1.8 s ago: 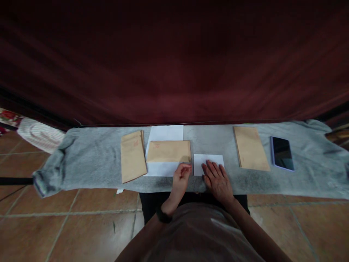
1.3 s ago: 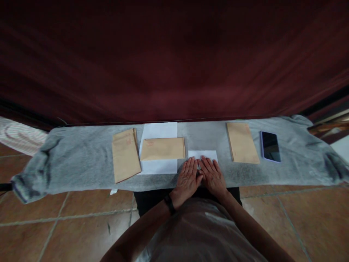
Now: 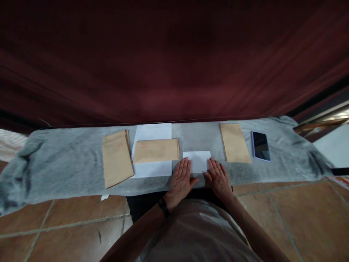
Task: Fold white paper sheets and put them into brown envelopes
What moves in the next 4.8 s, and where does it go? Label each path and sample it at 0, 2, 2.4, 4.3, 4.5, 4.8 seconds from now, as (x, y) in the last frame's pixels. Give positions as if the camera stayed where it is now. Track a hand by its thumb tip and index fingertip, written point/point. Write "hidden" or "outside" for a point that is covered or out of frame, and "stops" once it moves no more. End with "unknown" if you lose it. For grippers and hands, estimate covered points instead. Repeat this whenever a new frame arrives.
brown envelope: (156, 151) (154, 152) (160, 157) (170, 172) (165, 167) (162, 162)
left hand: (198, 179)/(191, 162) (171, 162)/(161, 145) (167, 167)/(168, 147) (166, 181)/(176, 168) (163, 175)/(172, 159) (163, 172)/(167, 152)
right hand: (206, 174)/(209, 161) (169, 142)/(168, 141) unknown

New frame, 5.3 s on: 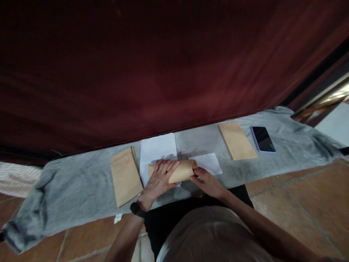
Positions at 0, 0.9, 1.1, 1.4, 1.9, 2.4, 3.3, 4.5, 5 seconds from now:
brown envelope: (173, 172) (175, 171) (170, 171) (168, 171) (169, 170) (168, 171) (174, 167) (183, 166) (184, 161)
folded white paper sheet: (206, 165) (206, 166) (205, 166) (204, 165) (208, 160) (205, 165) (198, 163) (205, 158) (209, 158)
left hand: (176, 183)/(178, 162) (180, 183)/(185, 161) (177, 180)/(180, 160) (174, 178)/(177, 158) (173, 179)/(175, 157) (173, 179)/(175, 157) (178, 176)/(182, 156) (187, 176)/(191, 158) (190, 175)/(191, 175)
right hand: (192, 178)/(189, 178) (214, 166)/(217, 156) (212, 165)/(217, 156) (212, 165)/(216, 157) (220, 160)/(221, 162) (216, 162)/(213, 163) (209, 161)/(208, 165) (203, 165)/(205, 171) (205, 164)/(204, 170)

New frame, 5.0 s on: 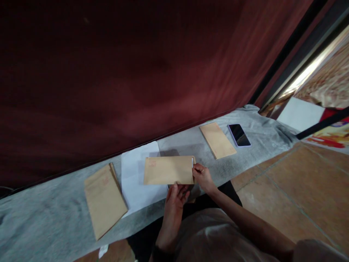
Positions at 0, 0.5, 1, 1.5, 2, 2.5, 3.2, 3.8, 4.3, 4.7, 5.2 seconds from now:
brown envelope: (169, 170) (170, 169) (174, 167) (175, 167) (178, 164) (185, 160) stops
left hand: (176, 184)/(178, 183) (179, 177)/(175, 176) (181, 176)/(177, 176) (182, 176)/(179, 176) (180, 173)/(179, 169) (182, 167)/(176, 161) (187, 173)/(193, 163) (191, 162)/(189, 151) (187, 148)/(186, 140) (191, 157)/(192, 147) (195, 170)/(197, 160)
right hand: (190, 169)/(190, 176) (192, 173)/(191, 177) (196, 174)/(196, 177) (196, 175)/(196, 176) (205, 170)/(204, 168) unknown

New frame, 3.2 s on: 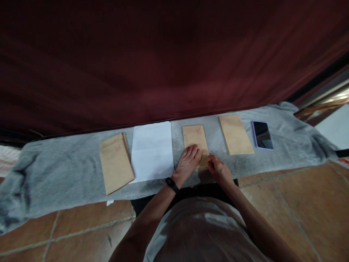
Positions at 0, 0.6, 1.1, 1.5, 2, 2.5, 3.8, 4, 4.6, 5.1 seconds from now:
left hand: (196, 159)/(203, 151) (201, 150)/(202, 139) (200, 135)/(201, 127) (202, 145)/(206, 136) (204, 159)/(208, 149) (205, 172)/(207, 158) (202, 183)/(203, 167) stops
right hand: (210, 163)/(208, 158) (211, 164)/(207, 158) (209, 164)/(207, 159) (210, 164)/(207, 159) (209, 163)/(207, 159) (210, 163)/(207, 161) (197, 149)/(195, 138) (197, 151)/(196, 140) (205, 171)/(200, 159) (198, 155)/(194, 144)

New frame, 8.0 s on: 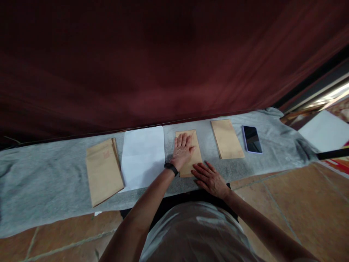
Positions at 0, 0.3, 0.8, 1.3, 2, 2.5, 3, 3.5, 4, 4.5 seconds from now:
left hand: (194, 148)/(190, 137) (195, 145)/(194, 136) (196, 153)/(198, 143) (197, 173)/(197, 159) (190, 189)/(190, 173) (184, 181)/(189, 174) (184, 180)/(189, 174) (186, 177)/(190, 175) stops

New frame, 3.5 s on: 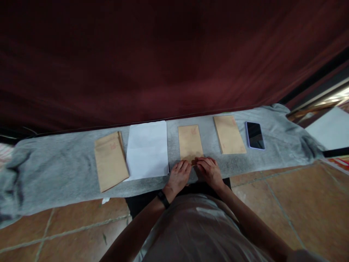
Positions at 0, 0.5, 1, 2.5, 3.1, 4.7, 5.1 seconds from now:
brown envelope: (191, 145) (190, 145) (191, 145) (190, 145) (191, 144) (197, 139) (187, 145)
left hand: (188, 170)/(191, 168) (187, 170)/(190, 168) (188, 170)/(190, 168) (184, 158)/(182, 157) (186, 165)/(185, 166) (196, 158)/(193, 159) (187, 157)/(183, 157)
right hand: (199, 166)/(195, 164) (195, 167)/(189, 160) (189, 145)/(187, 137) (193, 167)/(188, 164) (193, 163)/(189, 160) (206, 153)/(197, 151) (206, 165)/(207, 153)

